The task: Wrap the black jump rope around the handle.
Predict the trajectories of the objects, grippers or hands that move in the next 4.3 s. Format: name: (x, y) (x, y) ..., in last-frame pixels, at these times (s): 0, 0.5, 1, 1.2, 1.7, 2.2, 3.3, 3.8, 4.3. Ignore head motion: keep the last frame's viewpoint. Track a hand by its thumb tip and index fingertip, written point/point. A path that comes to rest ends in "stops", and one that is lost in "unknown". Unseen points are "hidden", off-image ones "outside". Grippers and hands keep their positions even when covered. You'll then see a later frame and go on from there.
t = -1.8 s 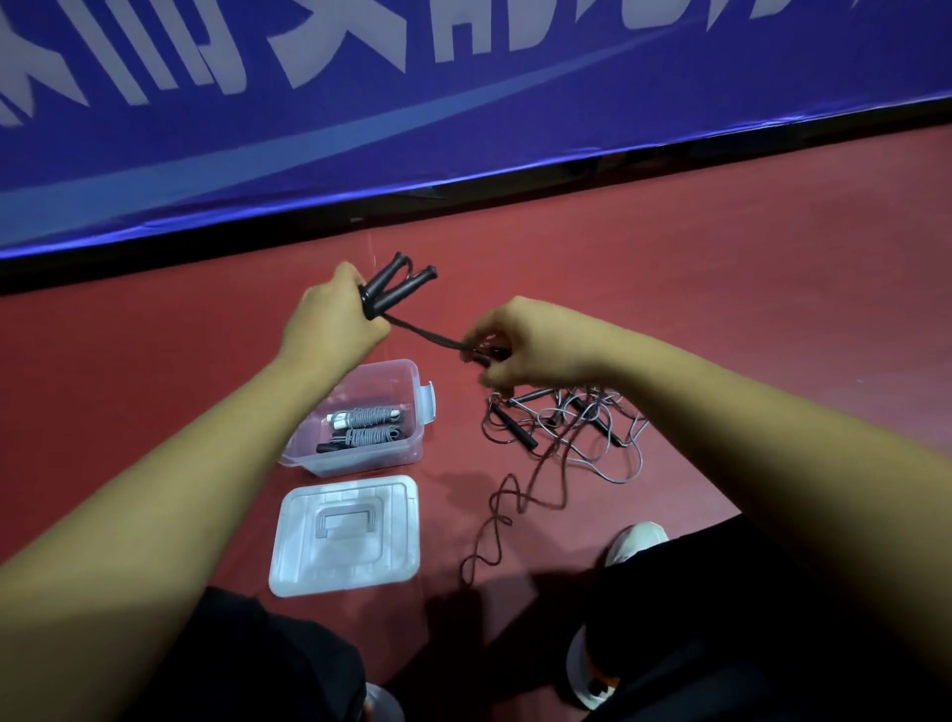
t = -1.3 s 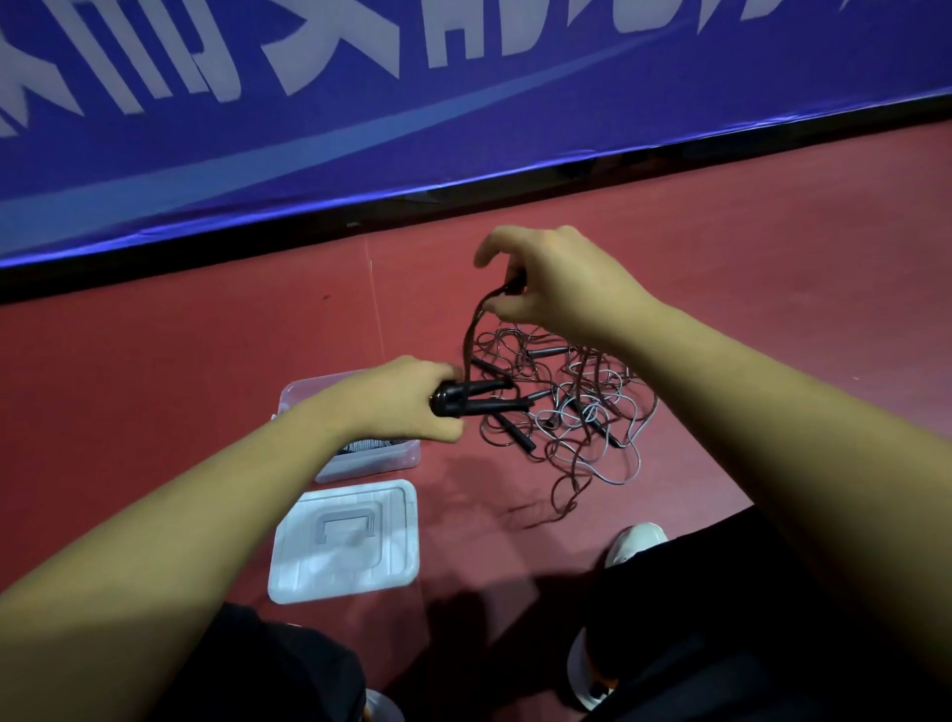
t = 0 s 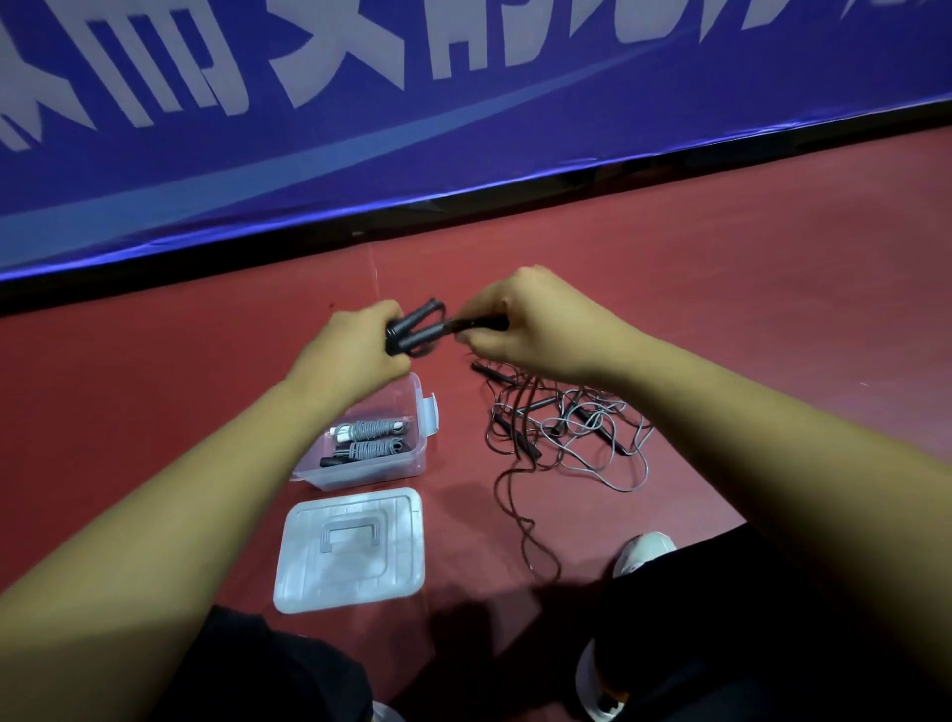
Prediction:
black jump rope: (414, 330) (462, 346) (438, 275) (398, 249) (366, 283) (382, 317) (412, 281) (339, 273) (313, 296)
left hand: (403, 361)/(401, 337) (459, 372)/(450, 352) (457, 296)/(450, 212) (408, 259)/(407, 195) (369, 308)/(366, 276) (412, 342)/(373, 326) (426, 299)/(424, 269) (366, 297)/(338, 271) (317, 317)/(301, 285)
right hand: (471, 333)/(471, 345) (475, 258)/(488, 244) (475, 278)/(473, 286) (443, 310)/(438, 327) (431, 341)/(426, 348) (414, 316)/(420, 330) (459, 313)/(469, 336) (435, 322)/(440, 344) (396, 327)/(398, 347)

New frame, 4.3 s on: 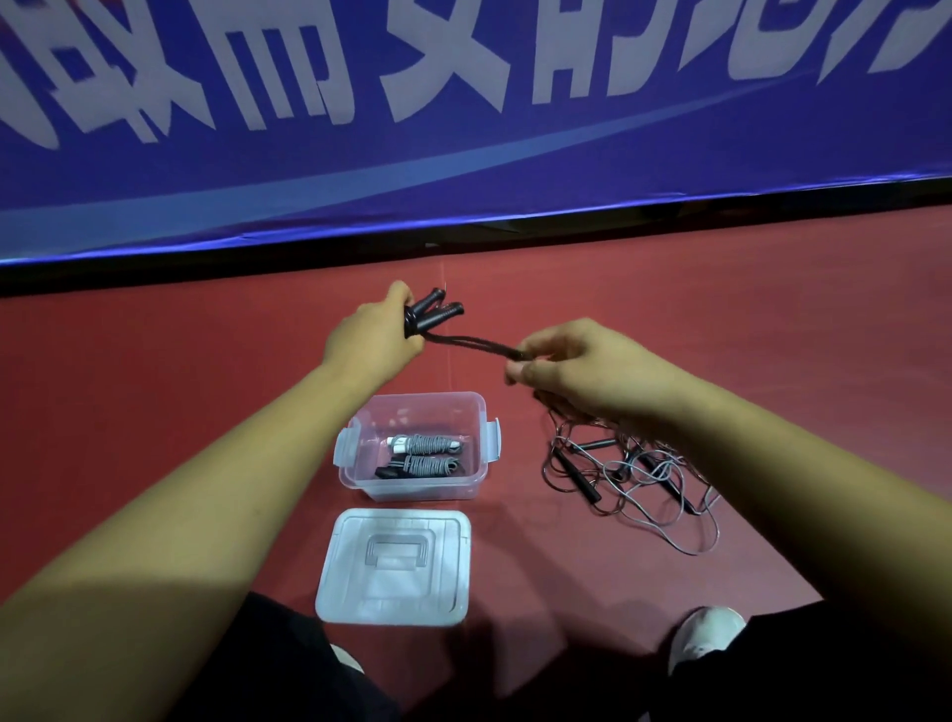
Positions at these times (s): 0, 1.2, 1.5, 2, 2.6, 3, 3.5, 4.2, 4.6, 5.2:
black jump rope: (421, 319) (479, 292) (432, 288) (489, 387) (516, 357) (485, 334) (462, 318) (522, 398) (526, 351) (504, 336)
left hand: (414, 337)/(402, 303) (504, 310)/(500, 284) (453, 302)/(444, 279) (498, 422)/(482, 403) (542, 388)/(546, 365) (499, 308)/(510, 305) (484, 325)/(473, 316) (546, 422)/(513, 402) (555, 359)/(568, 324) (503, 350)/(492, 321)
right hand: (511, 365)/(509, 386) (561, 345)/(571, 369) (538, 345)/(541, 372) (534, 336)/(547, 365) (562, 323)/(567, 330) (556, 351)/(549, 359) (541, 342)/(557, 358) (548, 339)/(570, 351) (577, 357)/(586, 386) (567, 385)/(565, 390)

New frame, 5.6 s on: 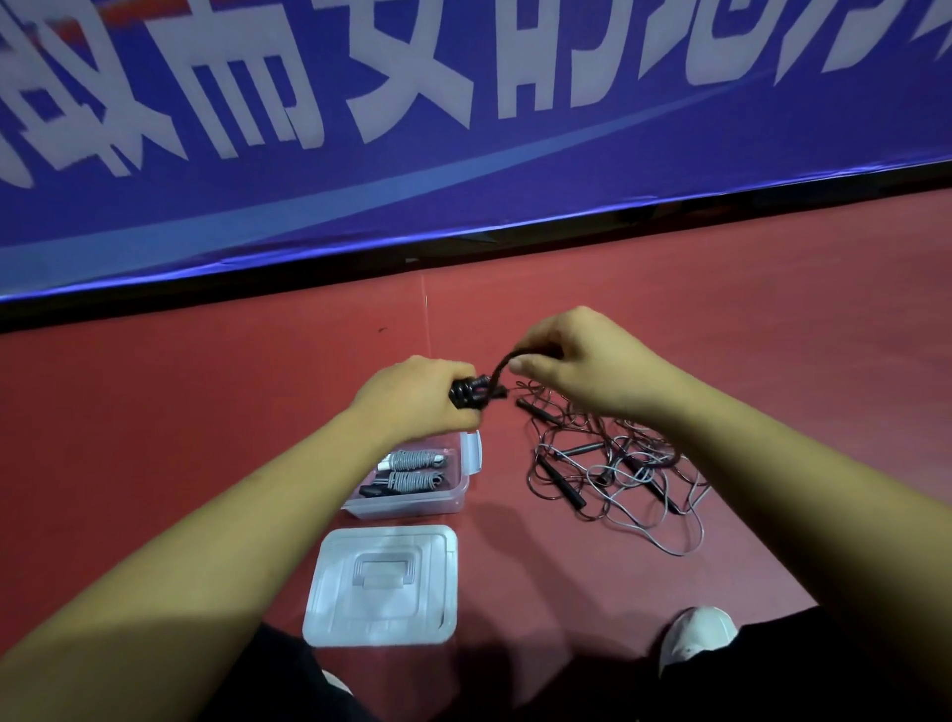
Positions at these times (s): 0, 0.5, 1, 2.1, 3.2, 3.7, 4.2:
black jump rope: (470, 392) (488, 397) (435, 365) (476, 400) (448, 392) (487, 436) (463, 411)
left hand: (479, 414)/(468, 400) (527, 388)/(521, 393) (467, 318)/(472, 314) (514, 372)/(510, 361) (496, 361)/(489, 352) (518, 478)/(508, 429) (508, 370)/(496, 366)
right hand: (511, 357)/(511, 369) (530, 341)/(550, 368) (541, 360)/(548, 376) (521, 336)/(539, 347) (536, 364)/(521, 368) (502, 406)/(496, 407) (500, 338)/(509, 361)

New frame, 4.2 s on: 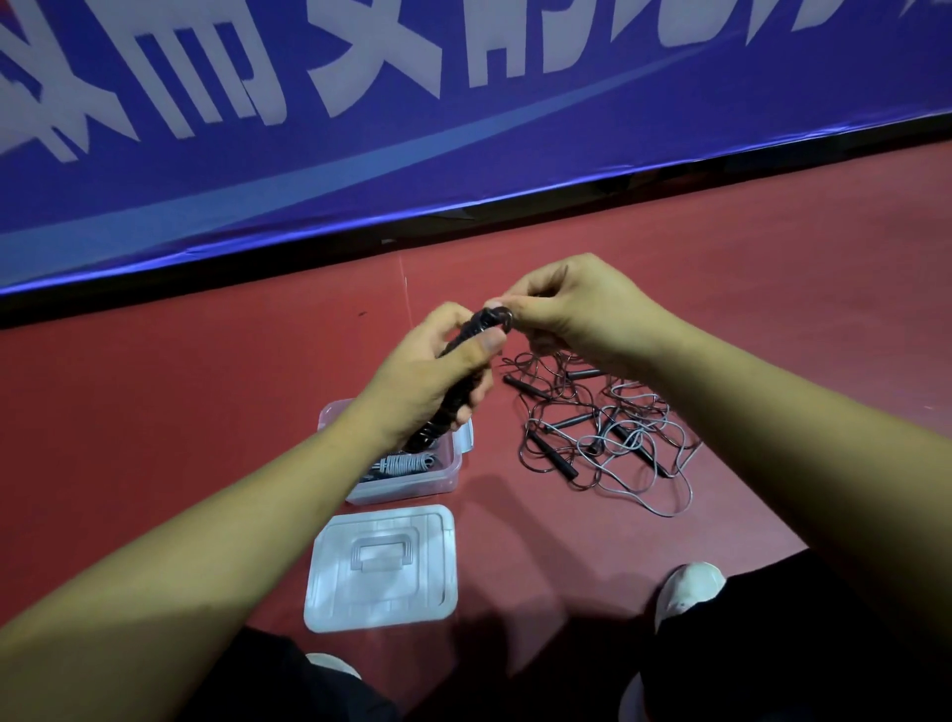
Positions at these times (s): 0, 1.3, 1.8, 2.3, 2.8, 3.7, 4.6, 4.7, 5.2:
black jump rope: (457, 384) (441, 371) (448, 375) (458, 396) (456, 390) (452, 401) (440, 401) (438, 401) (427, 407)
left hand: (502, 338)/(488, 337) (449, 290)/(488, 315) (444, 292)/(493, 316) (478, 318)/(514, 337) (463, 296)/(507, 344) (484, 318)/(509, 343) (478, 312)/(500, 344) (471, 311)/(504, 345) (465, 312)/(496, 357)
right hand: (490, 308)/(501, 331) (498, 291)/(483, 281) (494, 304)/(492, 287) (506, 317)/(501, 317) (512, 299)/(504, 301) (505, 325)/(508, 328) (483, 316)/(493, 320) (479, 315)/(494, 318) (481, 335)/(489, 330)

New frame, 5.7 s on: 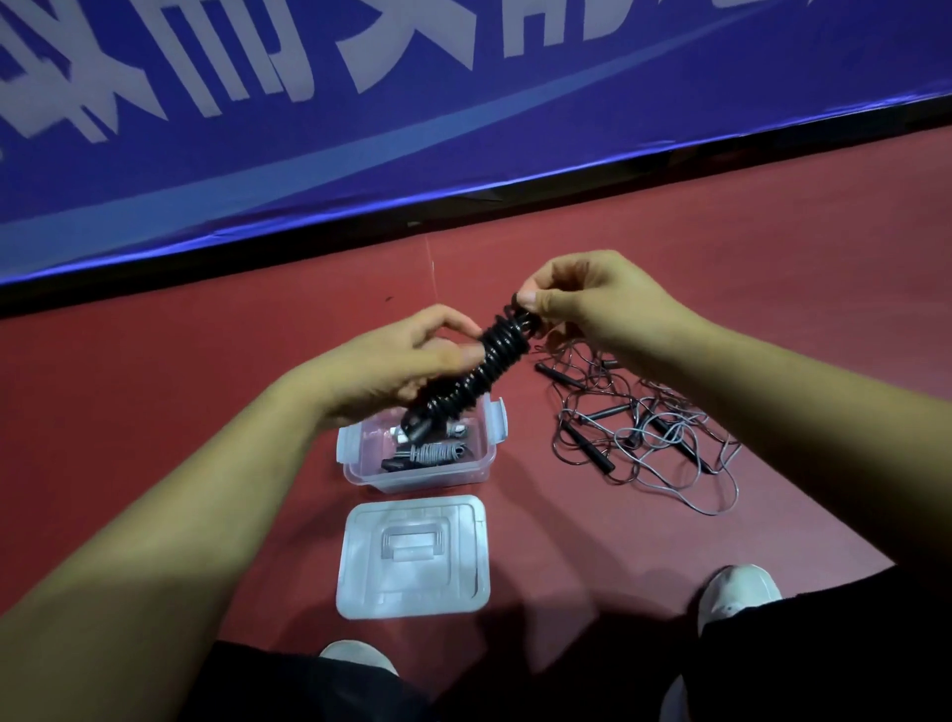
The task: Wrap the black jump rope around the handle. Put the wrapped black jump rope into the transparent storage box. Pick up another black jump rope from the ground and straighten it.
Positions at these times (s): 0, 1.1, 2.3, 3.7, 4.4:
black jump rope: (470, 372) (423, 426) (427, 439) stops
black jump rope: (608, 420) (608, 420) (613, 425) (660, 396) (615, 436)
left hand: (495, 360)/(488, 346) (404, 438)/(406, 417) (563, 450)/(579, 433) (512, 281)/(523, 289) (543, 202)/(549, 212)
right hand: (525, 301)/(523, 309) (451, 428)/(454, 425) (604, 472)/(613, 463) (767, 94)/(797, 131) (723, 60)/(700, 122)

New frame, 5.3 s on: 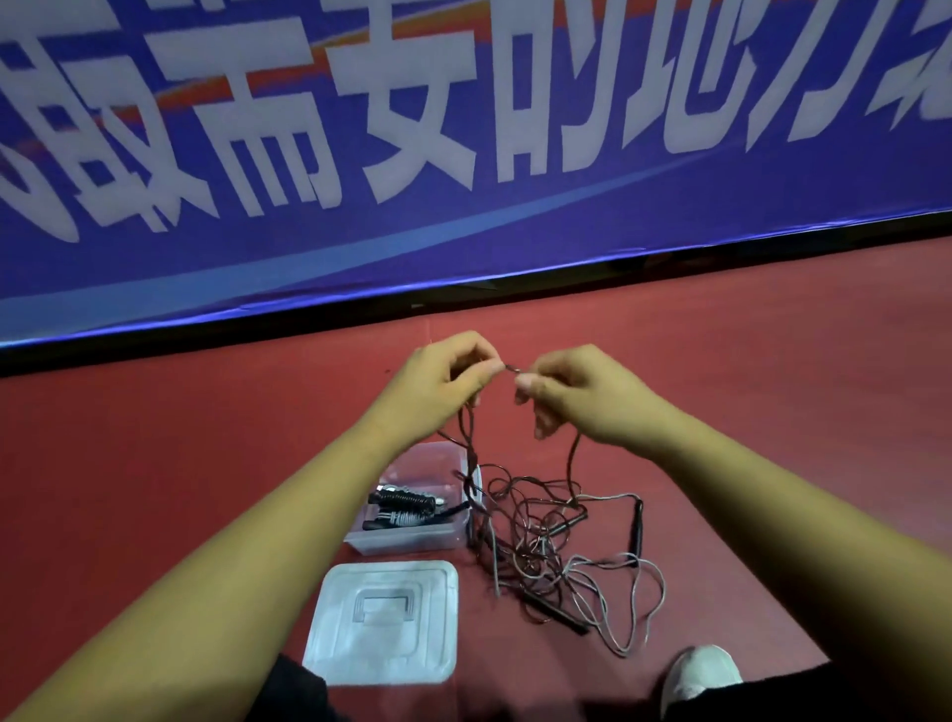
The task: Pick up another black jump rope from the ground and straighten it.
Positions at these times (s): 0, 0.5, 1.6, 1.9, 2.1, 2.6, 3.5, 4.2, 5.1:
black jump rope: (506, 476) (499, 471) (521, 478) (526, 481) (524, 482) (528, 490) (531, 486) (549, 334) (541, 325)
left hand: (502, 365)/(500, 371) (478, 390)/(485, 404) (524, 413)/(524, 421) (506, 461)/(495, 468) (507, 421)/(512, 438) (546, 422)/(526, 436) (544, 422)/(538, 428) (509, 379)/(513, 406) (516, 375)/(522, 402)
right hand: (517, 377)/(523, 404) (572, 382)/(590, 336) (537, 405)/(551, 427) (591, 287)/(590, 317) (625, 319)/(621, 349) (539, 397)/(555, 424) (552, 376)/(563, 402) (646, 349)/(625, 325) (584, 342)/(580, 364)

